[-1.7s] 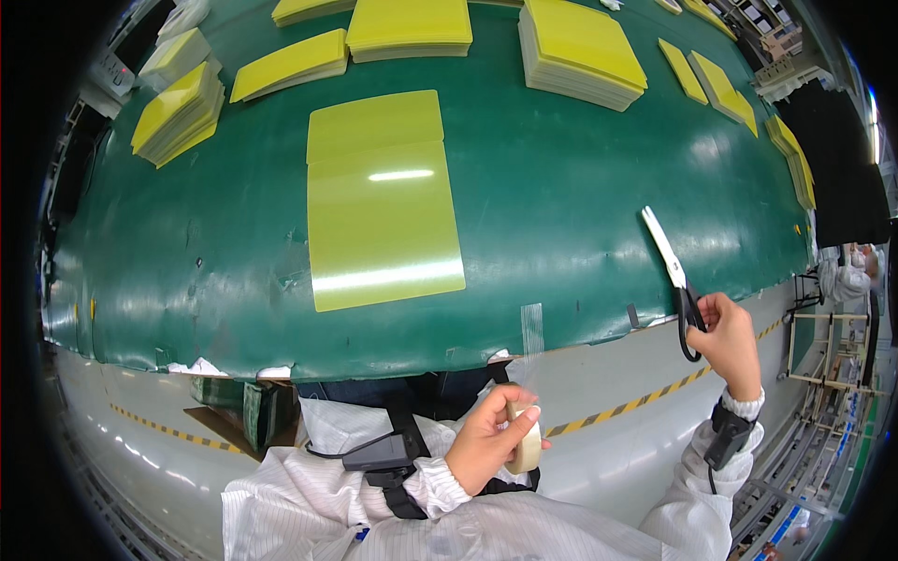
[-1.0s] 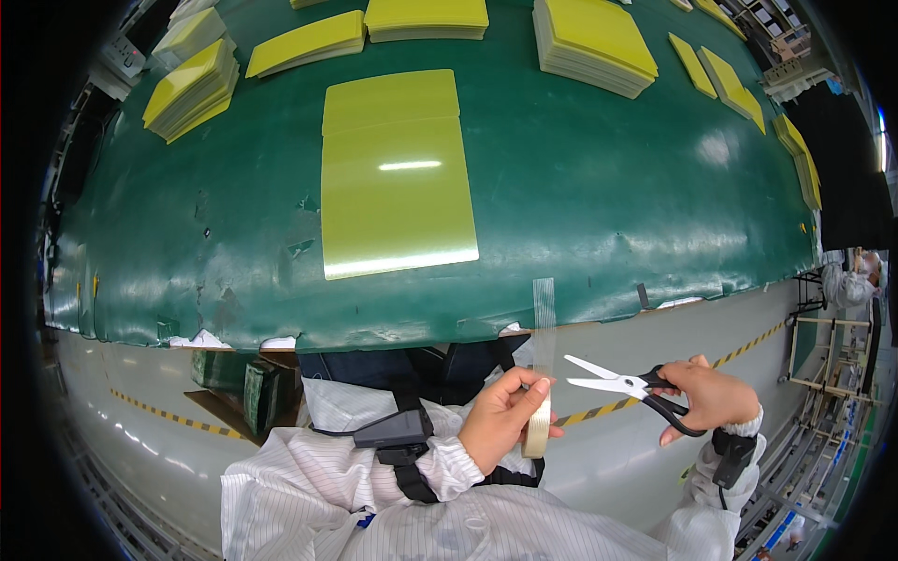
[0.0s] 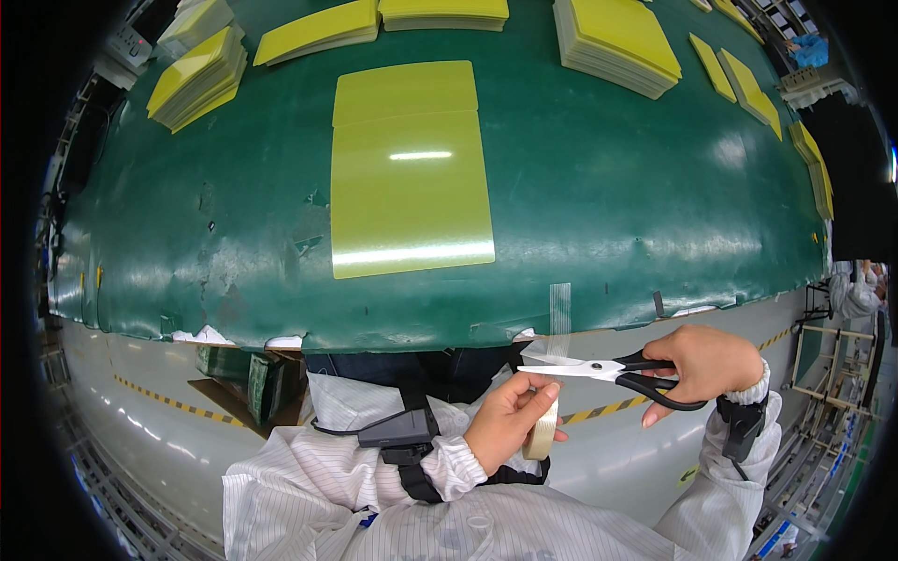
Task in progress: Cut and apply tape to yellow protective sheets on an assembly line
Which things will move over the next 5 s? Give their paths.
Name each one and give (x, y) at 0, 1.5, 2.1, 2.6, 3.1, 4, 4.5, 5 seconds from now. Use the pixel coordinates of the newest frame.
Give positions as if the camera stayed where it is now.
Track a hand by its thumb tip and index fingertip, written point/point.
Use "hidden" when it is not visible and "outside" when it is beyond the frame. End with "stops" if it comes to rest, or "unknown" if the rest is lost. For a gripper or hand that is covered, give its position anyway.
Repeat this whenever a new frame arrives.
black-handled scissors: (612, 372) (685, 338) (637, 281) (571, 317) (674, 281) (664, 355) (649, 353) (649, 364)
roll of clear tape: (542, 425) (578, 440) (598, 420) (589, 420) (586, 418) (584, 412) (583, 412) (574, 426)
left hand: (553, 391)/(559, 389) (603, 438)/(600, 400) (614, 393)/(608, 380) (609, 392)/(602, 380) (594, 371)/(589, 375) (595, 374)/(590, 377) (596, 375)/(591, 378) (588, 390)/(583, 392)
right hand: (642, 430)/(668, 378) (618, 398)/(648, 385) (621, 308)/(640, 304) (627, 319)/(637, 308) (652, 331)/(680, 291) (685, 399)/(699, 360) (672, 396)/(693, 361) (670, 394)/(697, 373)

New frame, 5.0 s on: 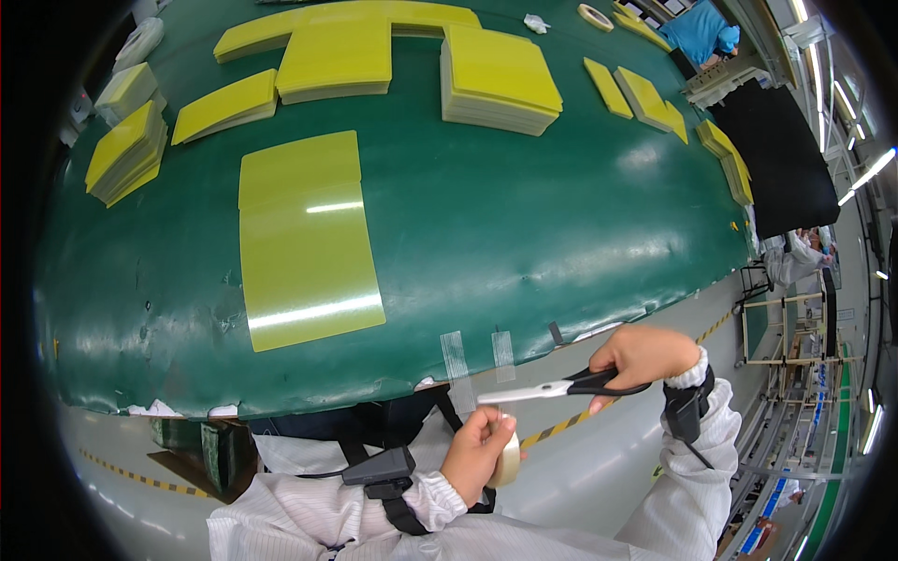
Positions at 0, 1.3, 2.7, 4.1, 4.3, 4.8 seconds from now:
black-handled scissors: (564, 387) (516, 377) (548, 391) (548, 309) (542, 304) (528, 338)
roll of clear tape: (504, 454) (489, 474) (505, 469) (538, 444) (544, 436) (542, 433)
left hand: (510, 420)/(506, 423) (498, 440)/(497, 435) (514, 462)/(520, 423) (537, 397)/(539, 402) (541, 389)/(544, 395) (538, 387)/(540, 391)
right hand: (589, 412)/(616, 386) (515, 424)/(524, 409) (554, 427)/(572, 414) (536, 349)/(558, 335) (535, 339)/(557, 325) (546, 344)/(563, 334)

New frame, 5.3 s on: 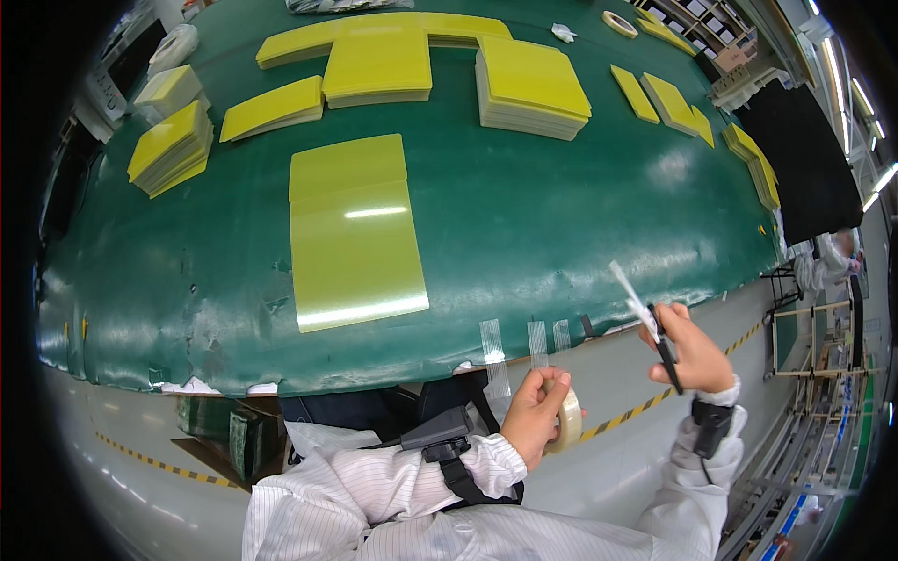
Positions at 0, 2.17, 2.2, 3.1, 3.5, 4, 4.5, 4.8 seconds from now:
black-handled scissors: (651, 325) (622, 410) (621, 407) (443, 391) (415, 337) (398, 312) (379, 313) (458, 365)
roll of clear tape: (565, 419) (552, 463) (552, 461) (403, 468) (390, 459) (391, 451) (394, 460) (392, 461)
left hand: (568, 377)/(566, 381) (569, 446)/(568, 434) (571, 448)/(570, 434) (420, 460)/(427, 432) (390, 451)/(397, 410) (388, 424)/(391, 398) (389, 423)/(390, 405) (390, 432)/(389, 413)
right hand: (638, 373)/(654, 331) (601, 443)/(617, 425) (591, 440)/(608, 423) (433, 423)/(444, 418) (386, 386)/(401, 380) (388, 353)/(399, 342) (388, 353)/(402, 343) (431, 442)/(465, 379)

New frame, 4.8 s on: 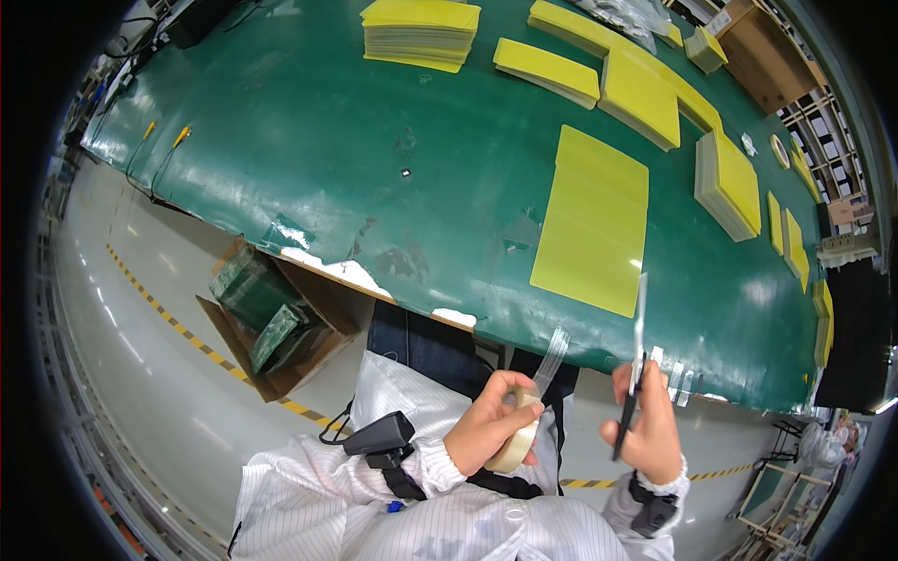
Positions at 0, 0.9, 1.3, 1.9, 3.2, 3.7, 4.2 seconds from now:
black-handled scissors: (636, 372) (589, 418) (584, 420) (585, 415) (585, 418) (588, 434) (611, 449)
left hand: (536, 406)/(531, 389) (532, 406)/(529, 393) (532, 406)/(530, 394) (530, 404)/(531, 395) (527, 399)/(530, 397) (527, 421)/(532, 414) (543, 433)/(544, 425)
right hand: (583, 427)/(628, 385) (601, 462)/(644, 439) (592, 468)/(640, 446) (594, 463)/(646, 440) (599, 465)/(637, 444) (600, 500)/(634, 448) (609, 513)/(629, 476)

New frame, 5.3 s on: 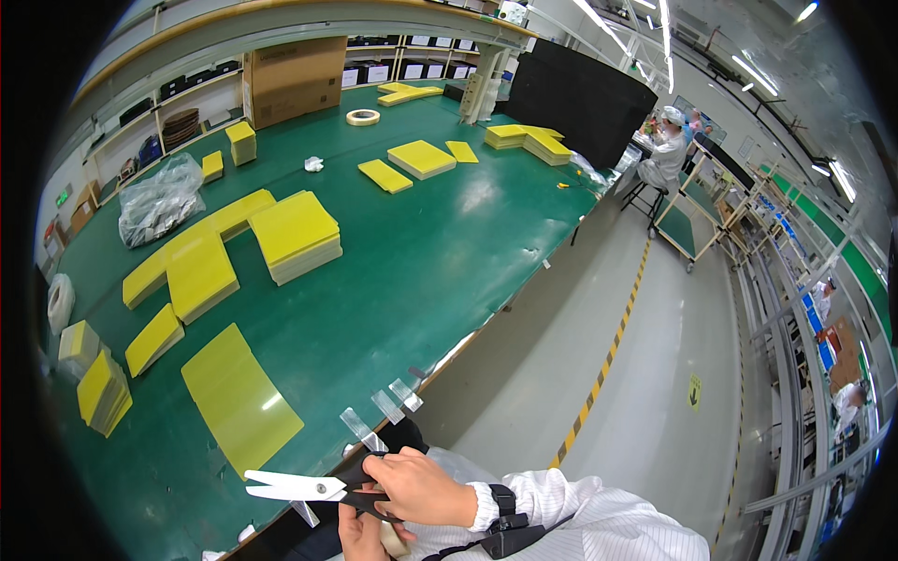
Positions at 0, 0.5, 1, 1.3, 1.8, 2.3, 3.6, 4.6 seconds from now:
black-handled scissors: (328, 489) (334, 484) (327, 501) (324, 505) (331, 504) (325, 475) (361, 424) (330, 431)
roll of clear tape: (393, 539) (389, 536) (386, 536) (388, 536) (391, 535) (380, 521) (401, 528) (390, 553)
left hand: (374, 508)/(372, 491) (370, 506)/(369, 494) (364, 508)/(365, 495) (365, 511)/(364, 490) (372, 510)/(365, 485) (371, 514)/(358, 489) (389, 511)/(385, 500) (375, 537)/(377, 525)
right hand: (377, 500)/(379, 482) (376, 500)/(377, 478) (364, 499)/(374, 484) (365, 494)/(373, 484) (376, 508)/(374, 491) (354, 486)/(367, 465) (354, 468)/(362, 448) (333, 489)/(338, 467)

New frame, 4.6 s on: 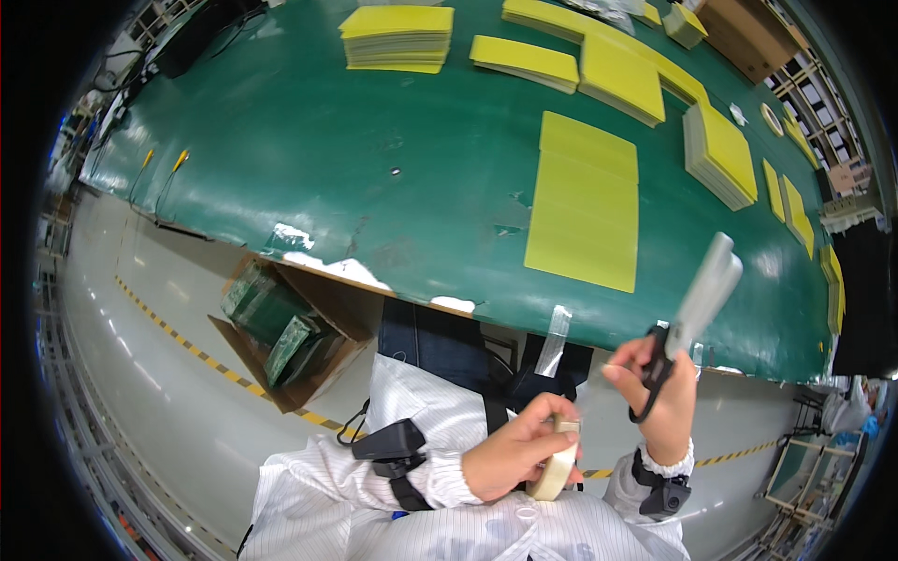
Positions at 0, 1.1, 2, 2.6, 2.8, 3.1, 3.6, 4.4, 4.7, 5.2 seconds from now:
black-handled scissors: (678, 337) (478, 275) (603, 394) (601, 385) (590, 380) (578, 376) (574, 375) (565, 373) stops
roll of clear tape: (557, 457) (477, 402) (486, 400) stops
left hand: (574, 437)/(575, 424) (479, 376)/(487, 353) (499, 363)/(501, 359) (501, 366)/(507, 365) stops
right hand: (605, 369)/(637, 362) (534, 310)/(548, 276) (615, 447)/(661, 417) (615, 429)/(662, 406) (605, 424)/(654, 403) (591, 419)/(644, 400) (586, 418)/(640, 397) (576, 420)/(631, 393) stops

